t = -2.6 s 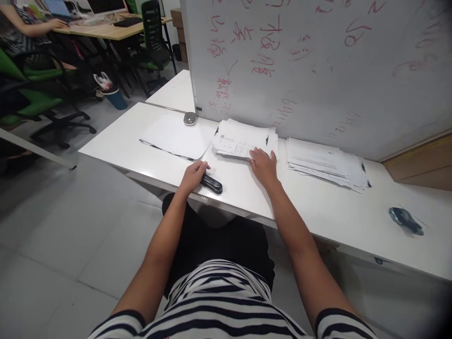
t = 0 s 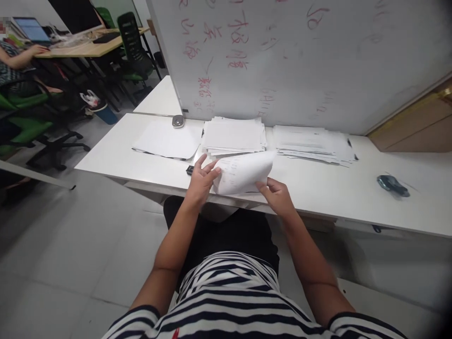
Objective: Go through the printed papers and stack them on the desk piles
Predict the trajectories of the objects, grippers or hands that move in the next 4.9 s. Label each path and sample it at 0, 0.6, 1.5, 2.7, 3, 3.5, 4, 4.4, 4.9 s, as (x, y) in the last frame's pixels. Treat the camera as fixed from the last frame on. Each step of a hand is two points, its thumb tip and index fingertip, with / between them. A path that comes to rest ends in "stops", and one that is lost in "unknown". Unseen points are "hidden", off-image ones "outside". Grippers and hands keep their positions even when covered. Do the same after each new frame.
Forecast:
black stapler: (192, 171) (192, 171) (192, 171) (205, 173) (204, 173) (204, 175) (203, 173) (203, 175) (197, 175)
printed paper set with form fields: (242, 173) (253, 175) (243, 166) (258, 204) (240, 197) (240, 199) (245, 197) (229, 196) (231, 195)
left hand: (219, 167)/(208, 153) (236, 179)/(227, 187) (235, 172)/(224, 161) (213, 179)/(208, 170) (209, 179)/(206, 169) (212, 182)/(208, 170) (209, 178)/(206, 171) (209, 181)/(207, 173) (223, 156)/(217, 167)
right hand: (257, 184)/(253, 185) (274, 179)/(275, 174) (254, 174)/(264, 163) (272, 211)/(268, 206) (253, 204)/(249, 200) (253, 205)/(249, 200) (259, 205)/(254, 198) (242, 201)/(238, 194) (247, 199)/(250, 195)

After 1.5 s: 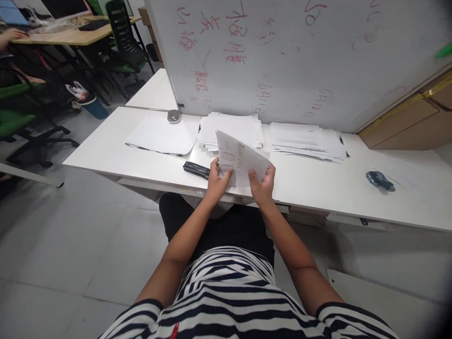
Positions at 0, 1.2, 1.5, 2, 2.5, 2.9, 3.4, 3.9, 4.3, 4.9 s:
printed paper set with form fields: (241, 160) (255, 200) (237, 193) (237, 195) (241, 193) (226, 192) (230, 191) (227, 191) (243, 188) (260, 184)
left hand: (233, 167)/(222, 156) (210, 174)/(204, 165) (206, 174)/(203, 164) (209, 177)/(205, 165) (206, 173)/(203, 166) (206, 175)/(204, 168) (220, 151)/(214, 161) (194, 144)/(197, 157) (206, 160)/(203, 169) (206, 159)/(201, 169)
right hand: (251, 168)/(262, 158) (269, 205)/(265, 200) (250, 199)/(246, 195) (250, 199)/(246, 195) (256, 199)/(251, 193) (239, 195)/(236, 189) (245, 193)/(247, 190) (244, 195)/(243, 192) (264, 189)/(265, 196) (281, 191)/(282, 198)

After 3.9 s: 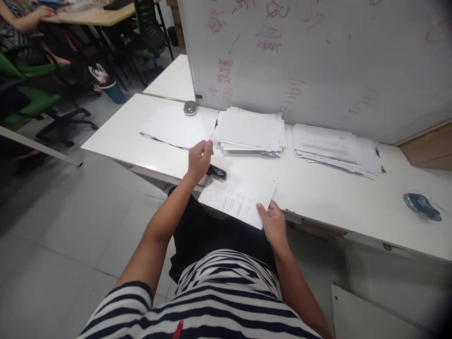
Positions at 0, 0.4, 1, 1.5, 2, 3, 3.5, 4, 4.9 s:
black stapler: (215, 171) (218, 173) (218, 173) (219, 169) (216, 167) (224, 164) (227, 164) (224, 164) (241, 171)
printed paper set with form fields: (239, 195) (256, 195) (275, 192) (334, 146) stops
white paper set with black edge marks: (249, 129) (249, 129) (249, 129) (249, 129) (249, 129) (250, 128) (249, 129) (258, 113) (260, 183)
left hand: (211, 144)/(212, 157) (220, 160)/(215, 169) (220, 159)/(214, 169) (222, 156)/(215, 167) (223, 155)/(216, 166) (221, 155)/(214, 165) (222, 155)/(215, 165) (221, 155)/(216, 164) (240, 175)/(240, 180)
right hand: (258, 203)/(256, 198) (281, 200)/(280, 207) (299, 204)/(299, 211) (358, 146)/(356, 151) (268, 145)/(270, 134) (254, 147)/(251, 146) (258, 145)/(252, 145) (288, 132)/(281, 132) (282, 186)/(277, 180)

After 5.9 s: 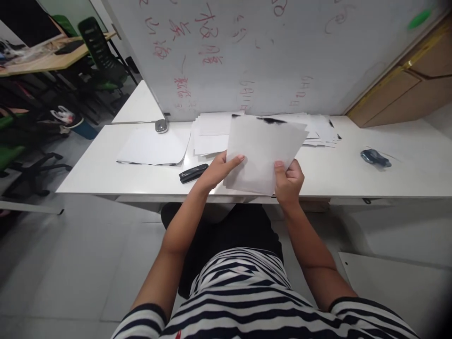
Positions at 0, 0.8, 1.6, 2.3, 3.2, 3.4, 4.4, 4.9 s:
black stapler: (194, 173) (194, 173) (198, 170) (203, 178) (202, 178) (198, 179) (203, 180) (204, 179)
white paper set with black edge marks: (262, 153) (238, 167) (259, 187) (242, 192) (227, 198) (227, 197) (267, 174) (268, 174)
left hand: (245, 157)/(247, 154) (233, 172)/(229, 168) (204, 174)/(198, 170) (208, 181)/(204, 176) (205, 154)/(205, 159) (213, 161)/(211, 170) (195, 168)/(199, 175) (194, 168)/(199, 176)
right hand: (279, 162)/(276, 160) (248, 178)/(259, 166) (277, 199)/(278, 193) (265, 196)/(265, 191) (250, 199)/(250, 192) (251, 199)/(252, 193) (294, 180)/(295, 180) (289, 183)/(289, 188)

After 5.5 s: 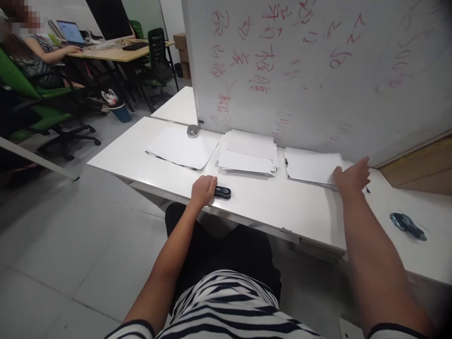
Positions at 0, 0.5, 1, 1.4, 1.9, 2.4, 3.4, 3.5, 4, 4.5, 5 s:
plain white paper set: hidden hidden hidden hidden (242, 158) (248, 148) (251, 137) (269, 142) (264, 216) (264, 223) (286, 204)
left hand: (215, 179)/(215, 186) (215, 179)/(214, 187) (213, 178)/(215, 186) (213, 178)/(215, 186) (214, 177)/(214, 186) (214, 178)/(215, 186) (213, 177)/(212, 185) (210, 177)/(209, 183) (247, 208)/(264, 205) (251, 208)/(248, 209) (257, 193)/(254, 186)
right hand: (338, 167)/(360, 156) (286, 170)/(293, 164) (287, 166)/(296, 159) (292, 167)/(298, 160) (256, 156)/(259, 146) (258, 157)/(256, 157) (272, 153)/(266, 157) (293, 155)/(284, 156) (258, 245)/(254, 247) (262, 249)/(266, 235) (306, 220)/(312, 206)

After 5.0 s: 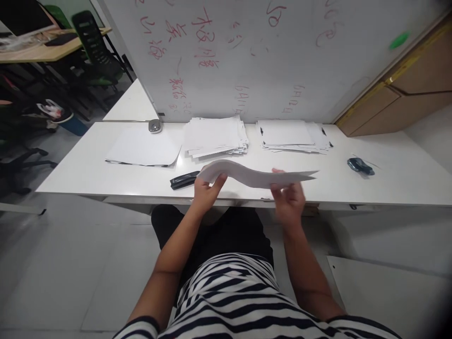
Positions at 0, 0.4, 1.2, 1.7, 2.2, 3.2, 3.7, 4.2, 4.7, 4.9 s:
black stapler: (185, 180) (185, 180) (193, 181) (195, 182) (196, 183) (194, 183) (196, 183) (197, 181) (192, 177) (193, 175)
plain white paper set: (253, 176) (238, 183) (241, 193) (238, 193) (221, 203) (229, 204) (258, 180) (277, 148) (285, 133) (285, 133)
left hand: (225, 173)/(224, 168) (220, 181)/(220, 182) (202, 182)/(197, 176) (203, 184)/(198, 178) (199, 168)/(196, 164) (188, 168)/(190, 177) (197, 184)/(195, 174) (198, 186)/(192, 179) (195, 181)/(188, 175) (195, 181)/(187, 174)
right hand: (274, 186)/(278, 172) (259, 191)/(259, 191) (262, 201)/(260, 200) (259, 201)/(257, 199) (244, 207)/(241, 203) (254, 205)/(251, 202) (279, 189)/(279, 185) (297, 155)/(299, 153) (251, 143)/(256, 132) (222, 153)/(222, 141)

